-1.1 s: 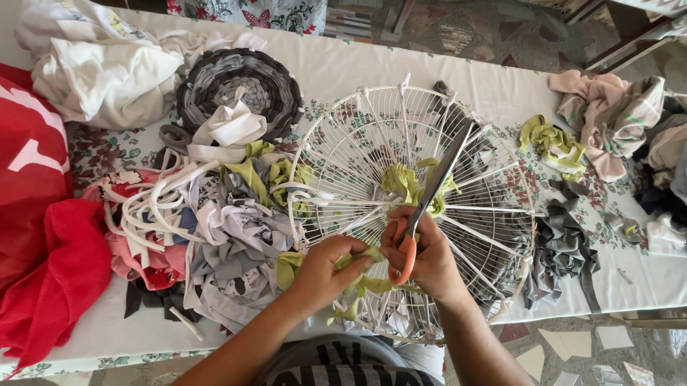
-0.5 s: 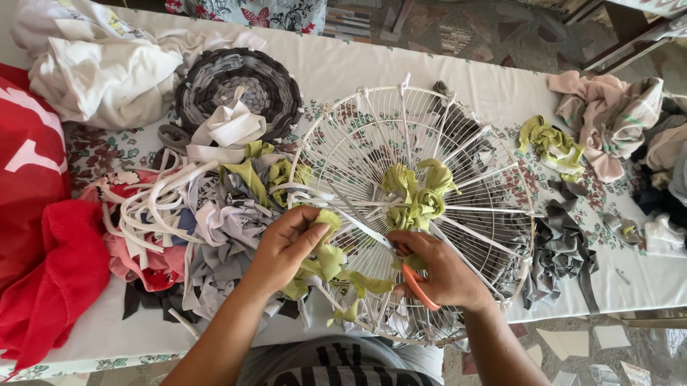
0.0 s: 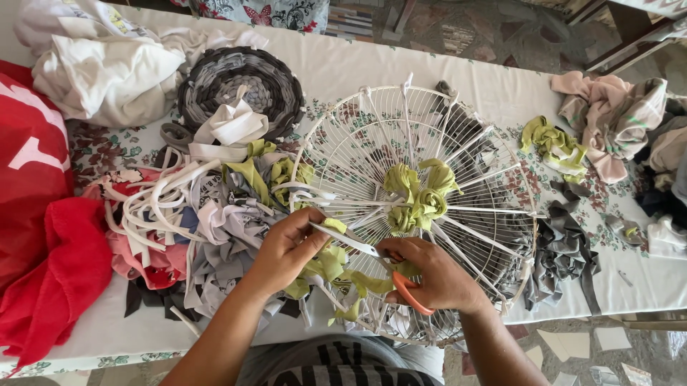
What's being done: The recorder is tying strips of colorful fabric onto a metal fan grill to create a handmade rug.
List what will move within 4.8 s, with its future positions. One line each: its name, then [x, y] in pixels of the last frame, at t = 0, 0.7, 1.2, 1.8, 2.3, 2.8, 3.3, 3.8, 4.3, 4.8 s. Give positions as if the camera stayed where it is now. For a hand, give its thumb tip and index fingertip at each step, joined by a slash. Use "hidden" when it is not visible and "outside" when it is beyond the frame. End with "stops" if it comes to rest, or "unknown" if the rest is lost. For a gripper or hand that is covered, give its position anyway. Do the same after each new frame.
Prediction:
orange-handled scissors: [376, 253] [377, 252] [382, 259] [382, 262] [381, 265] [373, 265] [390, 232] [392, 231] [387, 227] [385, 221]
lime green fabric strip: [333, 265] [333, 264] [331, 264] [328, 264] [332, 266] [337, 270] [326, 260] [340, 266] [345, 270] [348, 272]
left hand: [329, 236]/[331, 233] [331, 238]/[332, 236] [331, 234]/[333, 238] [324, 238]/[333, 222] [327, 240]/[336, 223] [337, 252]/[342, 249] [320, 221]/[320, 193] [342, 238]/[346, 234] [347, 249]/[353, 243] [348, 254]/[351, 248]
right hand: [381, 303]/[377, 246] [379, 301]/[377, 243] [387, 294]/[379, 257] [397, 298]/[374, 273] [405, 288]/[374, 277] [395, 295]/[363, 276] [397, 261]/[399, 232] [398, 252]/[405, 236] [419, 257]/[411, 247] [418, 259]/[426, 256]

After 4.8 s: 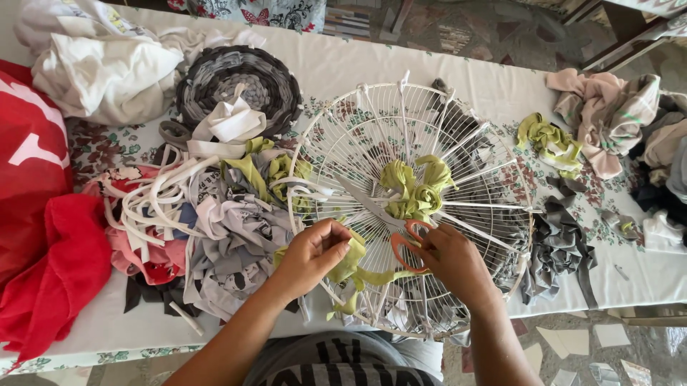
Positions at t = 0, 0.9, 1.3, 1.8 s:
lime green fabric strip: [348, 266] [363, 265] stops
left hand: [347, 248]/[350, 242] [360, 255]/[361, 247] [359, 249]/[362, 240] [366, 259]/[363, 251]
right hand: [417, 254]/[425, 251] [413, 268]/[403, 264] [371, 249]/[373, 237] [378, 245]/[373, 249]

